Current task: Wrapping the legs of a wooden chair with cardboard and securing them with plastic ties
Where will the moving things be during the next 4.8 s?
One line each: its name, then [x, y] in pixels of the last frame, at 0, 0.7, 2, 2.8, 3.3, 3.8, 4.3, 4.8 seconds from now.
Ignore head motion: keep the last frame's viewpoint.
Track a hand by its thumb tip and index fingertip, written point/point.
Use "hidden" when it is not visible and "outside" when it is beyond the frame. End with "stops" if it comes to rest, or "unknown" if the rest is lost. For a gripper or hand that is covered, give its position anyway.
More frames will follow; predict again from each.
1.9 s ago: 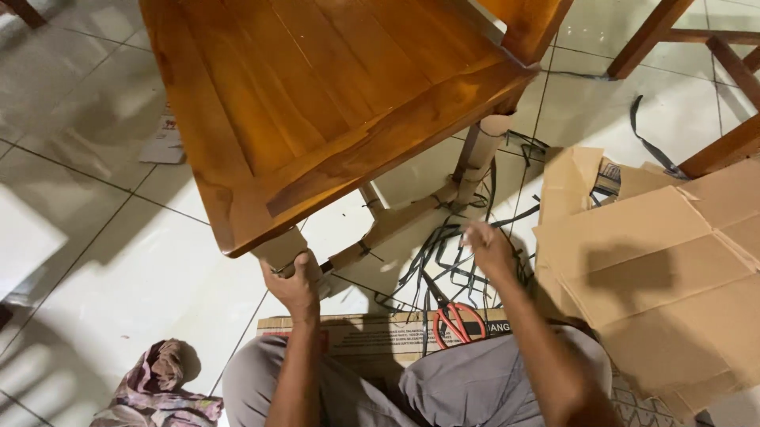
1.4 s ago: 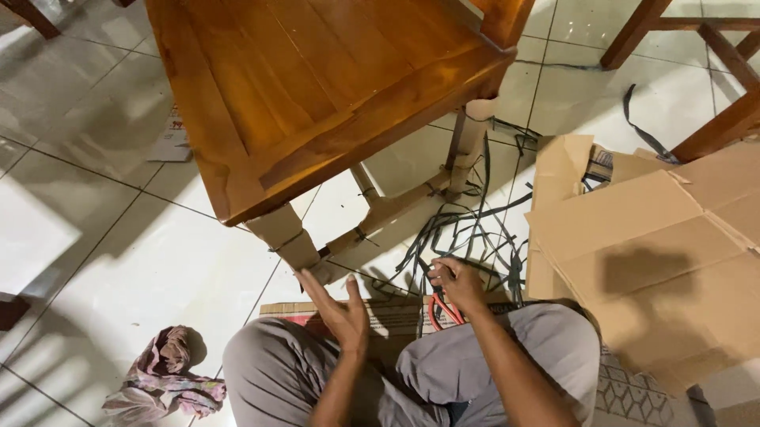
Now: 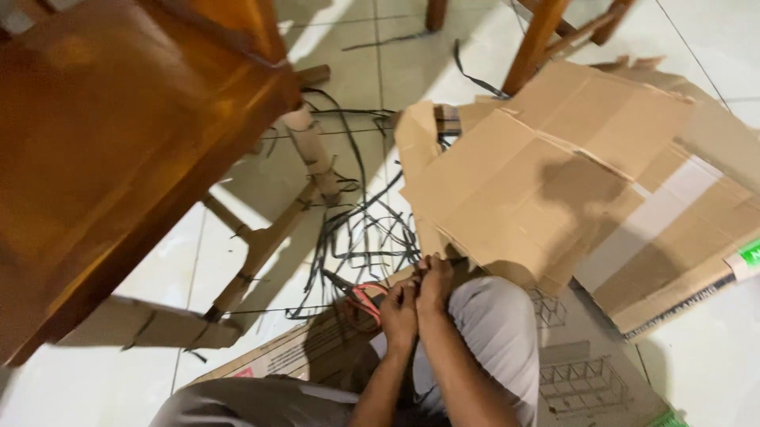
long folded cardboard strip: [418, 166] [410, 176] [354, 180] [386, 176] [359, 184] [353, 190] stops
plain brown creased cardboard sheet: [546, 166] [546, 166] [546, 166] [536, 171] [518, 166] [513, 171] stops
left hand: [410, 284]/[419, 284] [411, 281]/[415, 281] [349, 246]/[367, 233] [368, 249]/[335, 222] [371, 243]/[341, 221] [416, 260]/[410, 247] [432, 255]/[430, 257] [435, 250]/[432, 255]
right hand: [431, 255]/[428, 266] [444, 246]/[454, 258] [380, 283]/[384, 275] [461, 243]/[455, 250] [448, 219]/[442, 230] [421, 230]/[415, 235] [462, 242]/[477, 246] [498, 252]/[516, 261]

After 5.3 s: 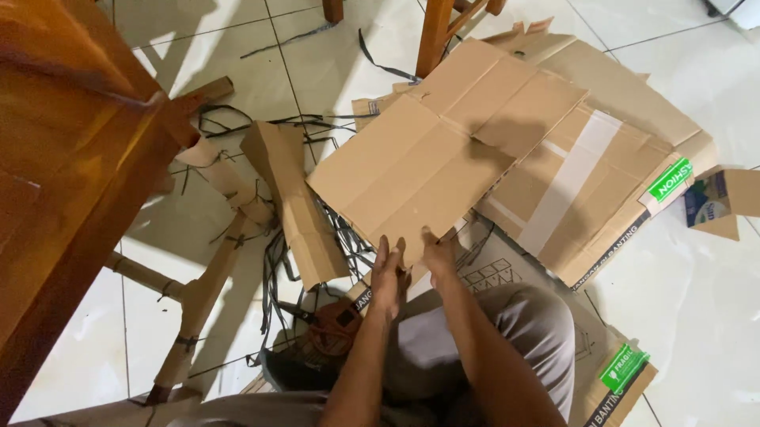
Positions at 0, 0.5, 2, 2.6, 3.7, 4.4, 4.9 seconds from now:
plain brown creased cardboard sheet: [445, 148] [459, 133] [426, 149] stops
flattened cardboard box with green label: [588, 190] [597, 198] [568, 275] [403, 310] [119, 315] outside outside
left hand: [398, 248]/[385, 241] [387, 230]/[367, 226] [449, 345]/[450, 327] [281, 404]/[266, 394] outside outside outside
right hand: [426, 231]/[440, 233] [524, 235]/[509, 234] unknown

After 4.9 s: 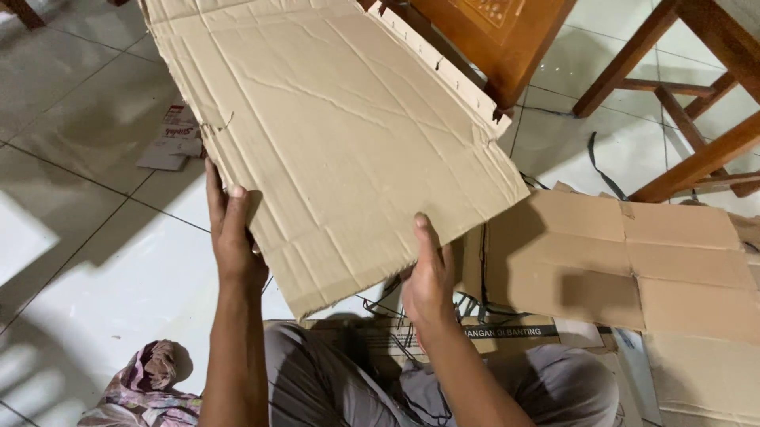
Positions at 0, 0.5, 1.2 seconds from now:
flattened cardboard box with green label: [338, 142] [338, 119] [328, 120]
left hand: [239, 188]/[204, 163] [237, 160]/[203, 135] [231, 162]/[207, 137]
right hand: [423, 234]/[426, 225] [406, 196]/[409, 209] [385, 203]/[393, 221]

